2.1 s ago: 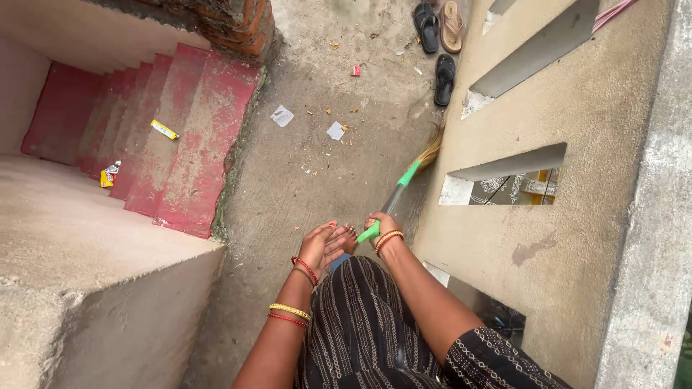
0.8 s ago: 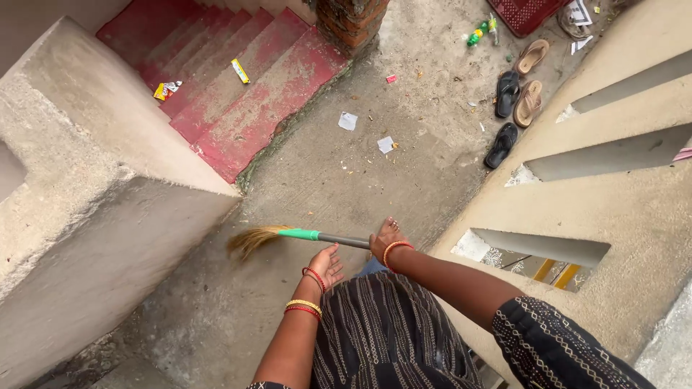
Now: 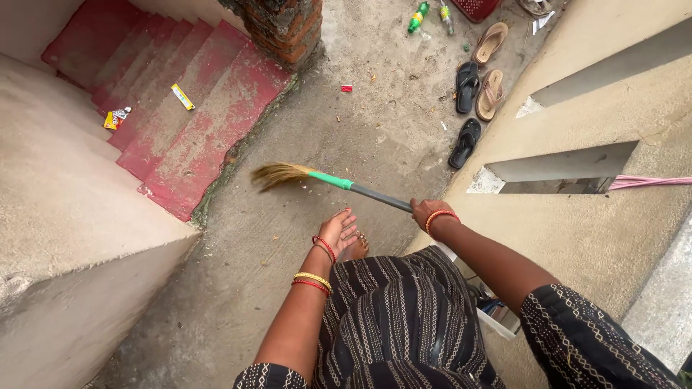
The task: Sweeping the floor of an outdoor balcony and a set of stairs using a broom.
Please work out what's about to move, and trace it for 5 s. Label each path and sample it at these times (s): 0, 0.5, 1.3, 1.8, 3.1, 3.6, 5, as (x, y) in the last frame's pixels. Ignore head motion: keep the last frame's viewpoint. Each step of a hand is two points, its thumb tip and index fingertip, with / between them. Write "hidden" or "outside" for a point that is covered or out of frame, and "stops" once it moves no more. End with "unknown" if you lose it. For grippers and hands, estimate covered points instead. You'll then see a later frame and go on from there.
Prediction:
grass broom with green and grey handle: (351, 186) (370, 176) (399, 155) (300, 208) (409, 84) (419, 71) outside
green plastic bottle: (417, 17) (417, 17) (417, 17) (417, 17) (417, 17) (417, 17) outside
white paper scrap: (300, 136) (300, 136) (300, 136) (224, 190) hidden hidden hidden
left hand: (348, 211)/(349, 210) (333, 224)/(337, 224) (323, 224)/(325, 224) (305, 230)/(308, 231) (327, 127)/(330, 133) (332, 84)/(335, 93) outside
right hand: (412, 218)/(417, 209) (428, 230)/(435, 225) (452, 218)/(460, 216) (349, 245)/(357, 241) (427, 167)/(417, 148) (431, 133)/(422, 123) (468, 20)/(473, 20)

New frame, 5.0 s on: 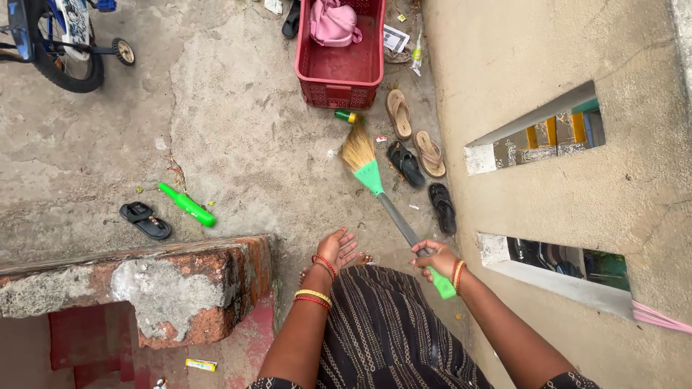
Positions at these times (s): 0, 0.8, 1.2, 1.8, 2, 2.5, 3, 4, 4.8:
grass broom with green and grey handle: (381, 196) (267, 126) (266, 74) (294, 24) (282, 14) (264, 1) (226, 6) (170, 56) (406, 71)
left hand: (343, 229)/(345, 229) (283, 133)/(310, 154) (299, 98)/(302, 106) (321, 38)/(329, 41) (311, 27)/(329, 28) (293, 17)/(311, 19) (253, 24)/(271, 25) (207, 79)/(219, 84) (361, 174)/(351, 173)
right hand: (412, 264)/(414, 253) (262, 160)/(263, 157) (279, 91)/(271, 94) (337, 9)/(330, 10) (326, 0)/(323, 6) outside outside (215, 59)/(204, 59) (421, 133)/(412, 128)

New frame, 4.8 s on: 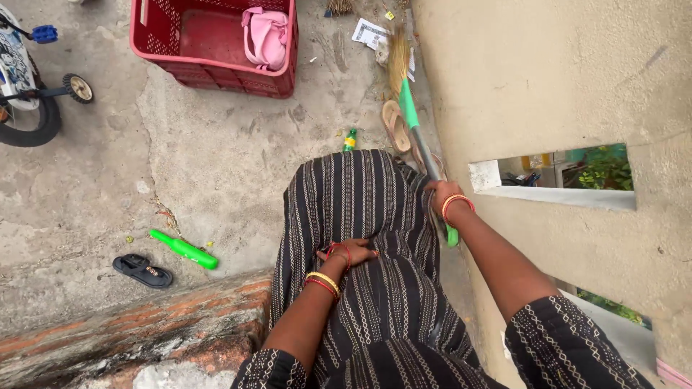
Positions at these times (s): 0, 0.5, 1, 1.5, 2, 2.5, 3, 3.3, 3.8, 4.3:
grass broom with green and grey handle: (415, 129) (409, 206) (385, 167) (423, 146) (433, 245) (456, 133) (392, 153) (395, 199) outside (438, 334)
tan flip-flop: (396, 126) (396, 126) (396, 126) (396, 126) (396, 126) (461, 85) (412, 67) stops
left hand: (380, 253)/(366, 241) (330, 255)/(324, 249) (380, 228)/(379, 222) (378, 239)/(378, 237) (387, 235)/(387, 233) (386, 225)/(386, 225) (360, 198)/(362, 202) (373, 224)/(371, 227) (437, 308)/(428, 311) (438, 321)/(428, 321)
right hand: (438, 199)/(426, 190) (475, 251)/(472, 249) (418, 249)/(406, 239) (432, 210)/(425, 203) (495, 300)/(495, 300) (461, 206)/(453, 201) (392, 247)/(385, 240) (385, 303)/(418, 270) outside (380, 369)/(381, 375)

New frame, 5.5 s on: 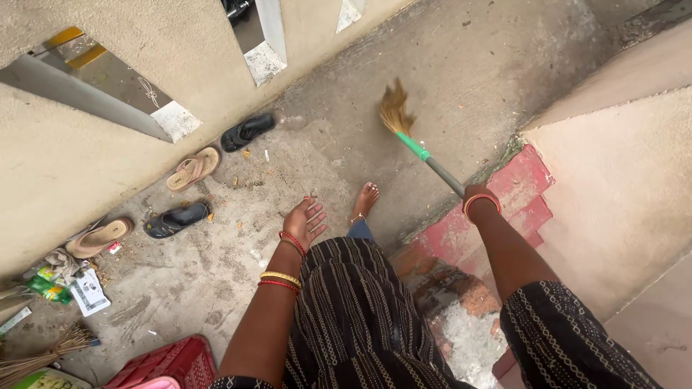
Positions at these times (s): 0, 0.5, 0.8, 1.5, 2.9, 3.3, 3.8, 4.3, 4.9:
grass broom with green and grey handle: (427, 159) (360, 210) (429, 203) (354, 275) (240, 304) (144, 387) (265, 290) (141, 373) outside
left hand: (309, 201)/(315, 202) (329, 241)/(334, 241) (331, 259)/(339, 258) (366, 295)/(370, 298) outside/(235, 372) outside/(209, 384) (202, 385)/(227, 370) (187, 386)/(211, 374) (184, 388)/outside
right hand: (468, 205)/(470, 201) (457, 258)/(453, 248) (434, 259)/(437, 261) (375, 358)/(378, 342) (262, 357)/(269, 347) outside (292, 348)/(299, 328) outside/(222, 383) outside

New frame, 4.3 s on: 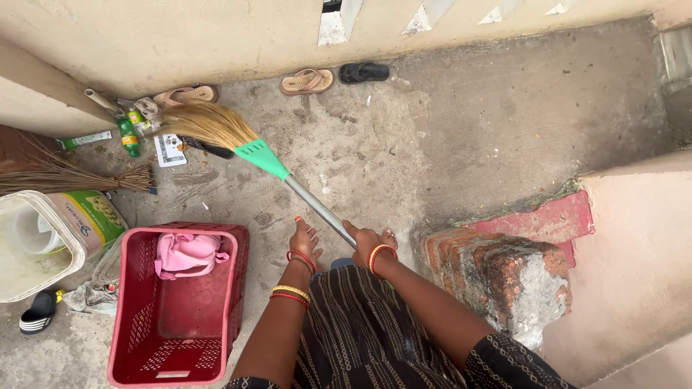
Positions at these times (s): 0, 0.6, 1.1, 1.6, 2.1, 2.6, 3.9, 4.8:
grass broom with green and grey handle: (288, 178) (269, 213) (271, 176) (387, 127) (428, 72) (380, 21) (320, 7) (381, 38)
left hand: (300, 218)/(309, 226) (293, 221)/(305, 232) (321, 191)/(322, 194) (400, 142)/(409, 157) (443, 87)/(450, 100) (396, 42)/(402, 52) (350, 7)/(358, 25) (459, 9)/(443, 18)
right hand: (361, 254)/(346, 220) (340, 259)/(325, 246) (371, 221)/(340, 217) (449, 163)/(423, 144) (524, 94)/(488, 92) (475, 25)/(448, 29) (379, 13)/(379, 23) (427, 59)/(426, 61)

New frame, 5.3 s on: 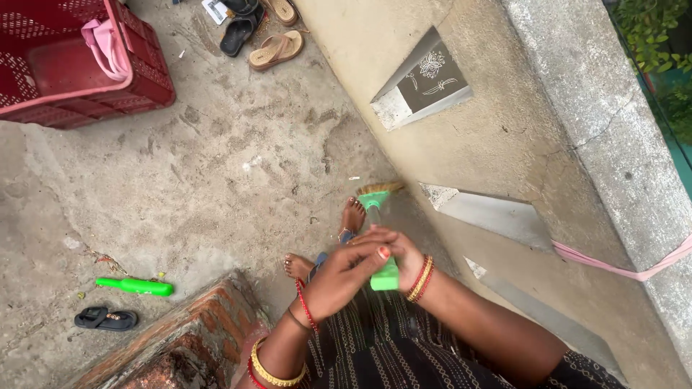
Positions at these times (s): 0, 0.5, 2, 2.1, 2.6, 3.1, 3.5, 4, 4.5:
grass broom with green and grey handle: (374, 213) (233, 150) (236, 179) (243, 155) (225, 217) (264, 150) (258, 363) outside outside
left hand: (382, 253)/(393, 242) (299, 278)/(303, 260) (284, 313)/(277, 299) (285, 311)/(277, 298) (299, 286)/(285, 273) (295, 324)/(286, 314) outside outside outside
right hand: (375, 225)/(368, 235) (263, 213)/(266, 211) (265, 190)/(269, 189) (266, 177)/(270, 175) (254, 212)/(261, 212) (263, 168)/(268, 164) (300, 367)/(299, 361) outside outside

